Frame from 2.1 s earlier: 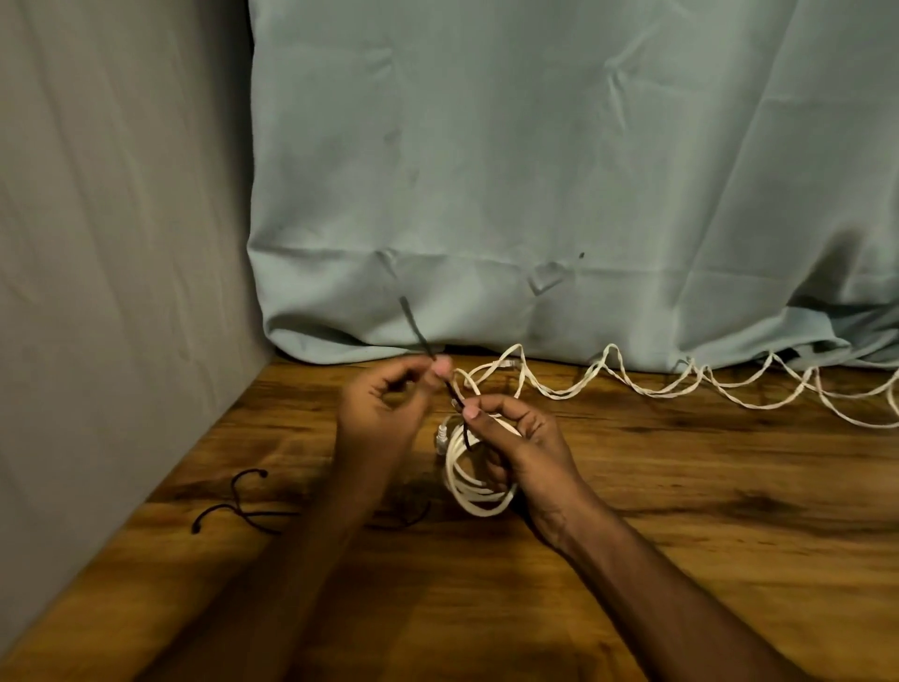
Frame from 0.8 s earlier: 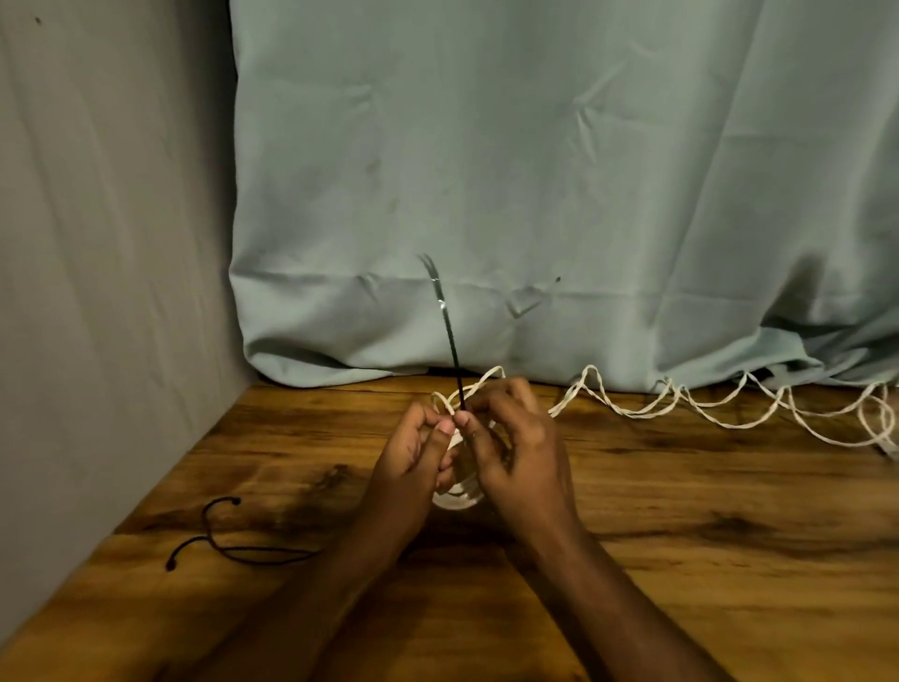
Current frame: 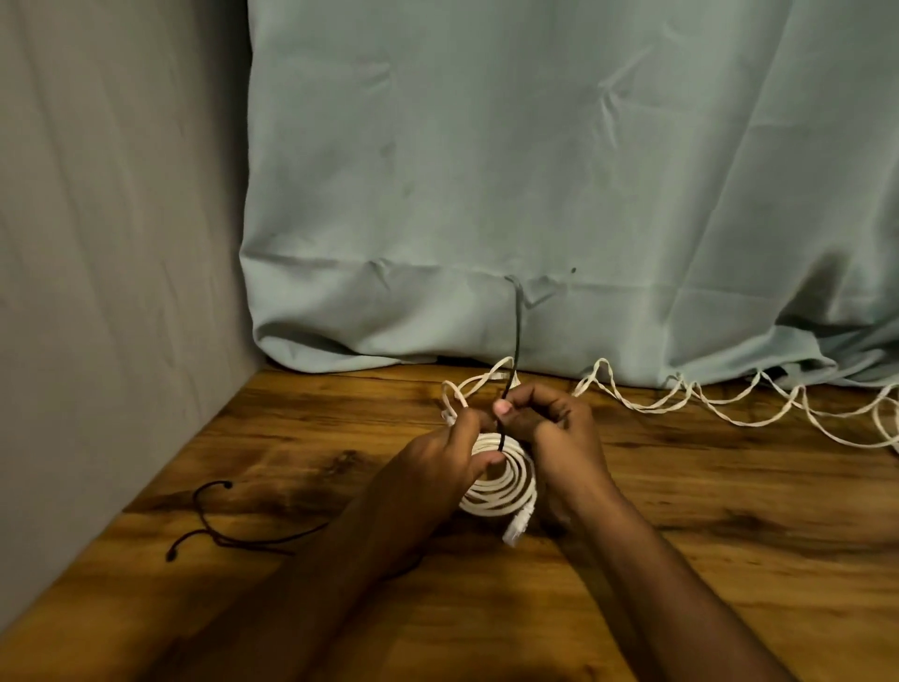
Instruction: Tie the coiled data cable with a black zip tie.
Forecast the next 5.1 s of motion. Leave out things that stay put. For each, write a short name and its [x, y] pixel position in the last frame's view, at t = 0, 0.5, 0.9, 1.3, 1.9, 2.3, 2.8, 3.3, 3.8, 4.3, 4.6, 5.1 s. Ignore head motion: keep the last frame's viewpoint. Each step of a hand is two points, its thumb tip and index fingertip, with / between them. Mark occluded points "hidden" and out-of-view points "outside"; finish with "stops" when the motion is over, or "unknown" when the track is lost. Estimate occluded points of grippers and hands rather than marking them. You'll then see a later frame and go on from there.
coiled white data cable: [497, 478] [472, 443] [480, 460] [458, 467] [473, 472] [478, 473] [498, 474] [477, 452] [473, 453] [468, 461] [473, 480] [484, 494]
black zip tie: [511, 373] [468, 402] [474, 421] [459, 450] [518, 402] [526, 392] [506, 438] [474, 408] [467, 425] [498, 407] [496, 410] [492, 446]
left hand: [503, 446]/[497, 408] [464, 410]/[468, 396] [470, 424]/[481, 434] [458, 413]/[478, 430] [475, 433]/[484, 419] [488, 439]/[483, 434] [501, 438]/[505, 413] [469, 414]/[472, 410] [461, 409]/[481, 416] [460, 408]/[465, 423] [485, 451]/[488, 431] [487, 449]/[476, 449]
right hand: [498, 409]/[500, 408] [476, 405]/[465, 415] [476, 438]/[479, 401] [463, 439]/[465, 406] [477, 417]/[490, 433] [485, 401]/[498, 425] [494, 417]/[485, 422] [482, 413]/[479, 410] [466, 440]/[465, 400] [476, 408]/[478, 410] [473, 422]/[485, 429] [478, 431]/[481, 442]

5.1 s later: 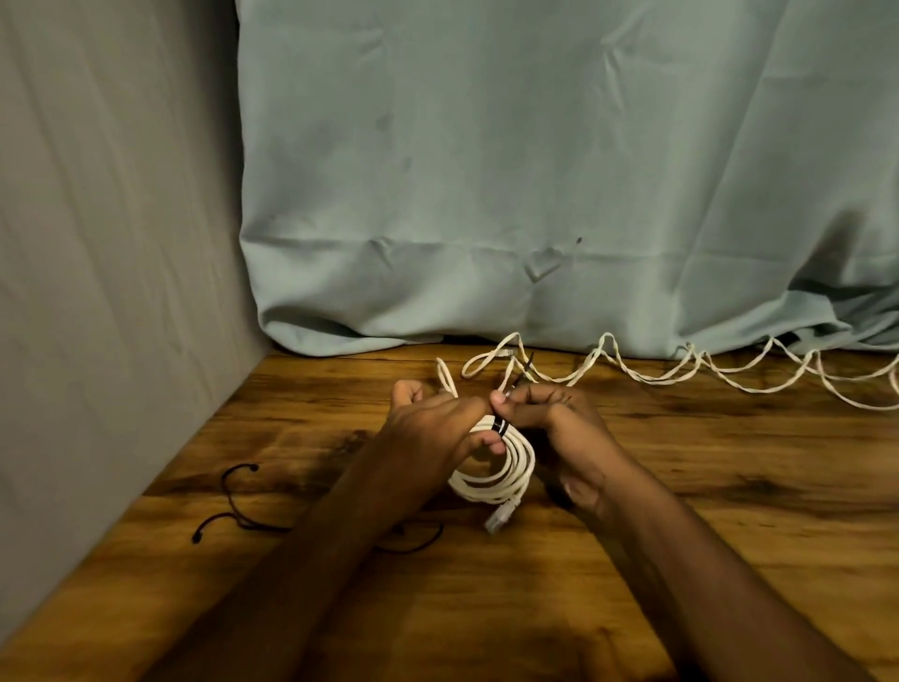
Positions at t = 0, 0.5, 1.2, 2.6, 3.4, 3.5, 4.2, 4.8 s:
coiled white data cable: [496, 465] [508, 456] [474, 419] [476, 413] [467, 440] [468, 437] [465, 409] [461, 406]
black zip tie: [501, 419] [510, 418] [467, 390] [482, 373] [474, 393] [476, 396] [457, 378] [469, 390]
left hand: [497, 421]/[486, 422] [510, 417]/[507, 392] [472, 381]/[485, 392] [479, 387]/[478, 364] [463, 394]/[479, 387] [463, 394]/[476, 386] [458, 385]/[458, 365] [467, 398]/[471, 381]
right hand: [487, 404]/[490, 415] [497, 410]/[472, 416] [481, 410]/[477, 391] [490, 387]/[492, 376] [474, 398]/[470, 391] [480, 395]/[478, 386] [487, 386]/[491, 369] [490, 395]/[485, 387]

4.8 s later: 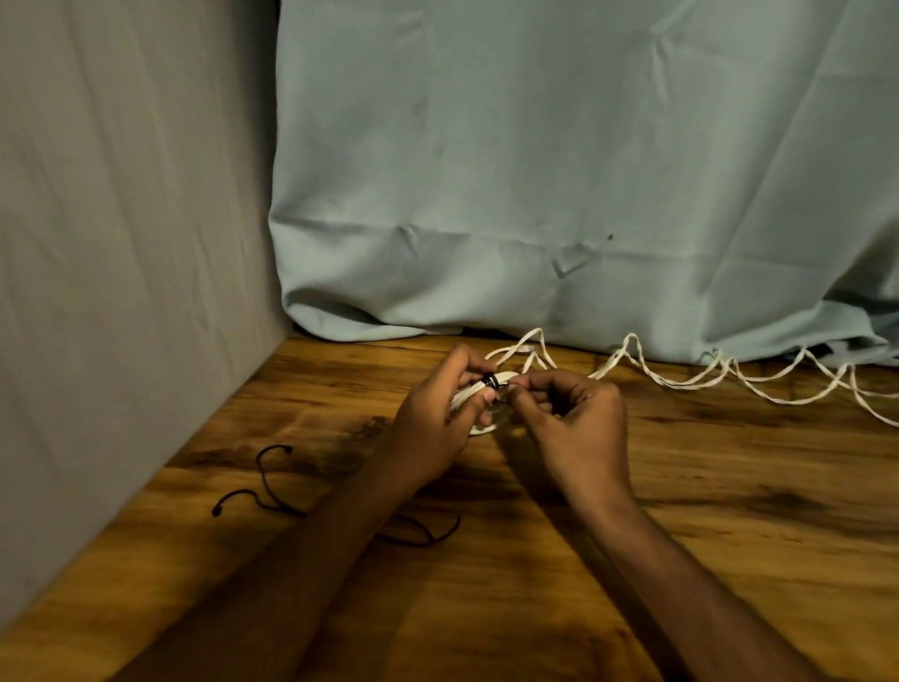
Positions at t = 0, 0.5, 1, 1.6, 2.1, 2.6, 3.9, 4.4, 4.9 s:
coiled white data cable: [483, 398] [491, 417] [494, 423] [493, 419] [494, 416] [483, 429] [484, 397] [492, 395] [491, 396]
black zip tie: [492, 382] [490, 379] [493, 385] [495, 385] [491, 385] [485, 403] [465, 372] [486, 361] [488, 364]
left hand: [490, 391]/[495, 374] [486, 383]/[486, 376] [493, 391]/[492, 383] [484, 387]/[494, 374] [483, 387]/[490, 377] [483, 396]/[484, 386] [455, 372]/[462, 358] [468, 374]/[463, 346] [457, 390]/[454, 376]
right hand: [513, 389]/[510, 380] [507, 387]/[504, 368] [513, 394]/[497, 379] [514, 392]/[502, 378] [511, 389]/[506, 380] [493, 396]/[491, 382] [538, 355]/[518, 338] [517, 389]/[516, 369] [519, 393]/[521, 364]

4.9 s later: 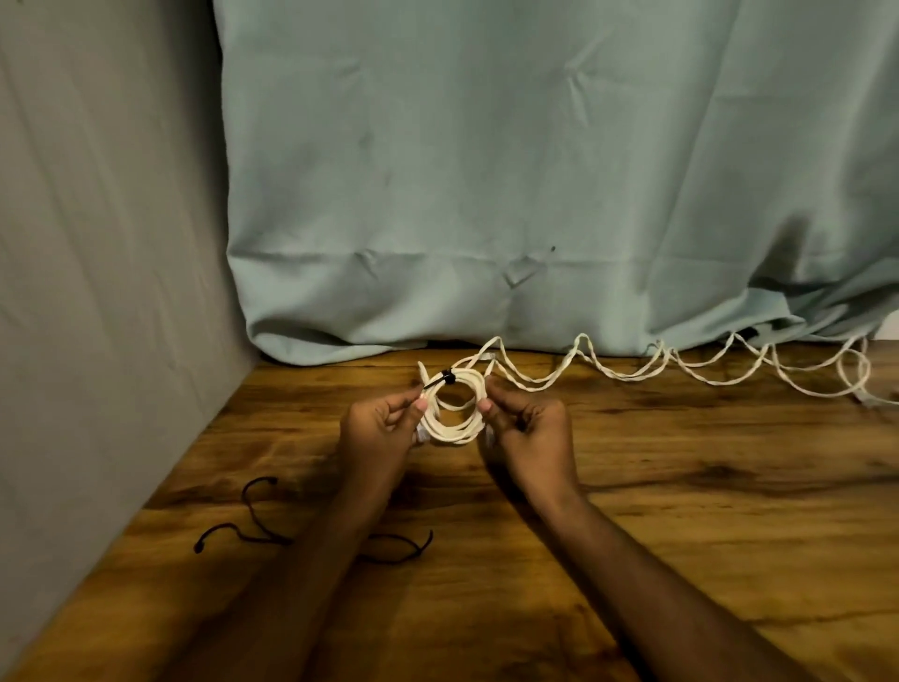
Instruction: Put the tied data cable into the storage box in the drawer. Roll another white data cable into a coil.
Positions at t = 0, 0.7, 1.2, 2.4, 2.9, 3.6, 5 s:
coiled white data cable: [454, 408] outside hidden hidden hidden hidden hidden
black zip tie: [448, 378] outside hidden hidden hidden hidden hidden
twisted white data cable: [638, 378] [638, 378] [638, 378] [638, 378] [638, 378] [638, 378] [647, 429]
left hand: [422, 405]/[418, 391] outside outside outside outside [667, 463]/[668, 424] [462, 373]/[468, 374]
right hand: [479, 402]/[479, 376] outside unknown

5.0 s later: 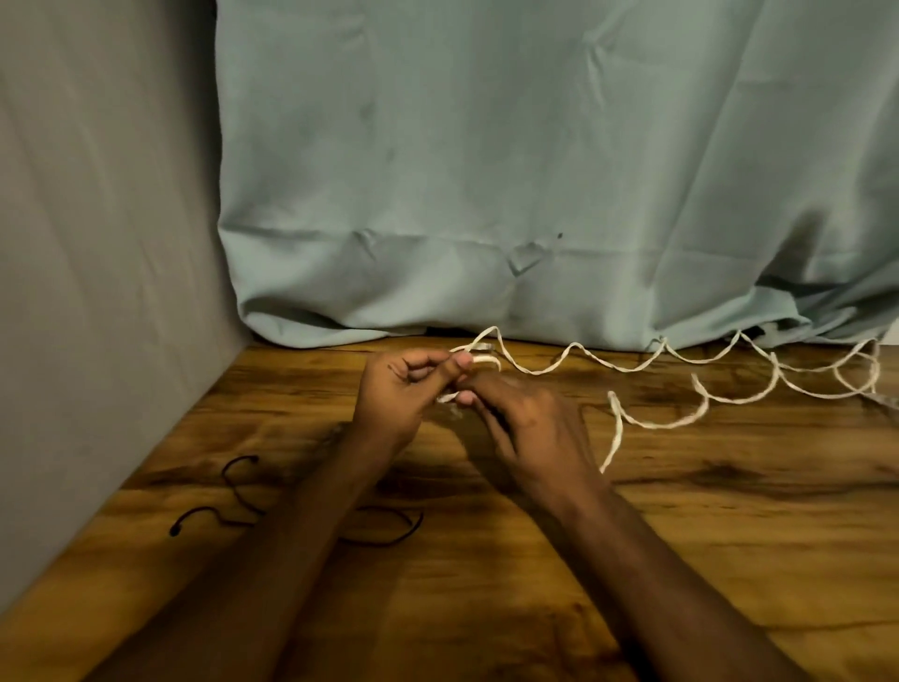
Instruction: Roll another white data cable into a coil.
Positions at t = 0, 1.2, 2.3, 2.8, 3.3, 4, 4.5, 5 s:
twisted white data cable: [653, 425] [646, 451] [665, 452] [652, 437] [611, 424] [559, 376] [562, 362] [421, 434]
left hand: [465, 358]/[471, 359] [418, 342]/[426, 364] [476, 365]/[485, 395] [475, 376]/[489, 394] [461, 367]/[478, 382] [427, 337]/[440, 349] [414, 324]/[410, 339] [390, 330]/[397, 346]
right hand: [469, 391]/[453, 383] [460, 414]/[443, 411] [484, 381]/[473, 377] [485, 373]/[475, 366] [435, 453]/[450, 354] [430, 431]/[429, 397] [466, 411]/[451, 357] [459, 436]/[432, 418]

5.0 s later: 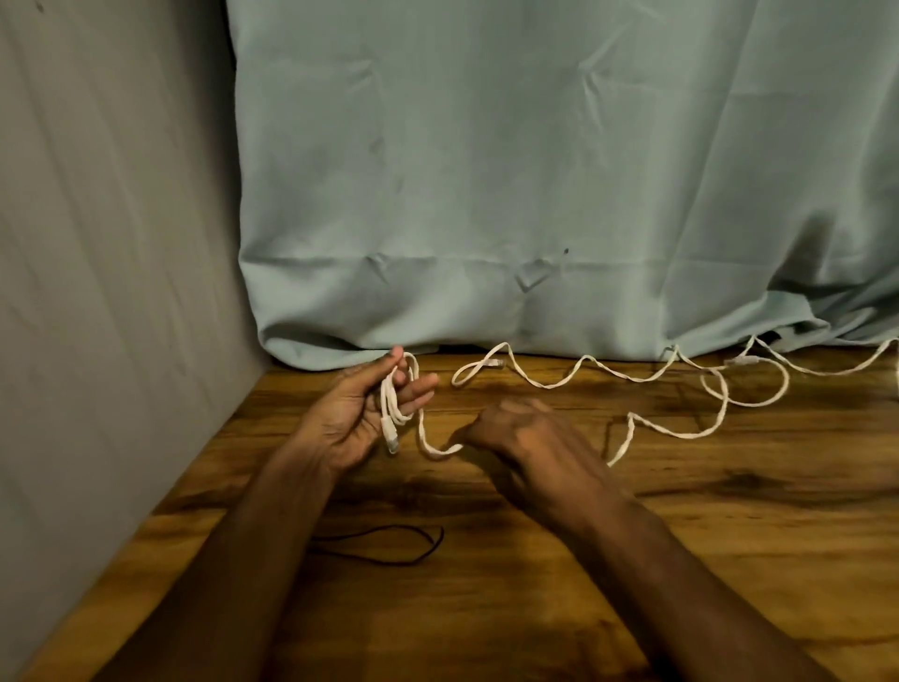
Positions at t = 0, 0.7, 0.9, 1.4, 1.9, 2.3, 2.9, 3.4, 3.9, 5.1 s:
twisted white data cable: [438, 451] [460, 432] [468, 430] [461, 408] [416, 387] [451, 413] [484, 434] [485, 452] [432, 408] [463, 428]
left hand: [405, 352]/[413, 366] [476, 404]/[479, 427] [480, 396]/[486, 419] [446, 368]/[449, 390] [386, 348]/[395, 365] [441, 371]/[453, 397] [479, 363]/[484, 420] [496, 373]/[482, 415] [424, 362]/[409, 390] [467, 377]/[469, 422]
right hand: [476, 453]/[449, 436] [488, 404]/[488, 402] [494, 398]/[481, 392] [495, 407]/[475, 408] [471, 442]/[462, 446] [458, 448]/[437, 434] [474, 402]/[463, 411] [485, 384]/[472, 419] [487, 421]/[467, 418] [460, 436]/[452, 429]

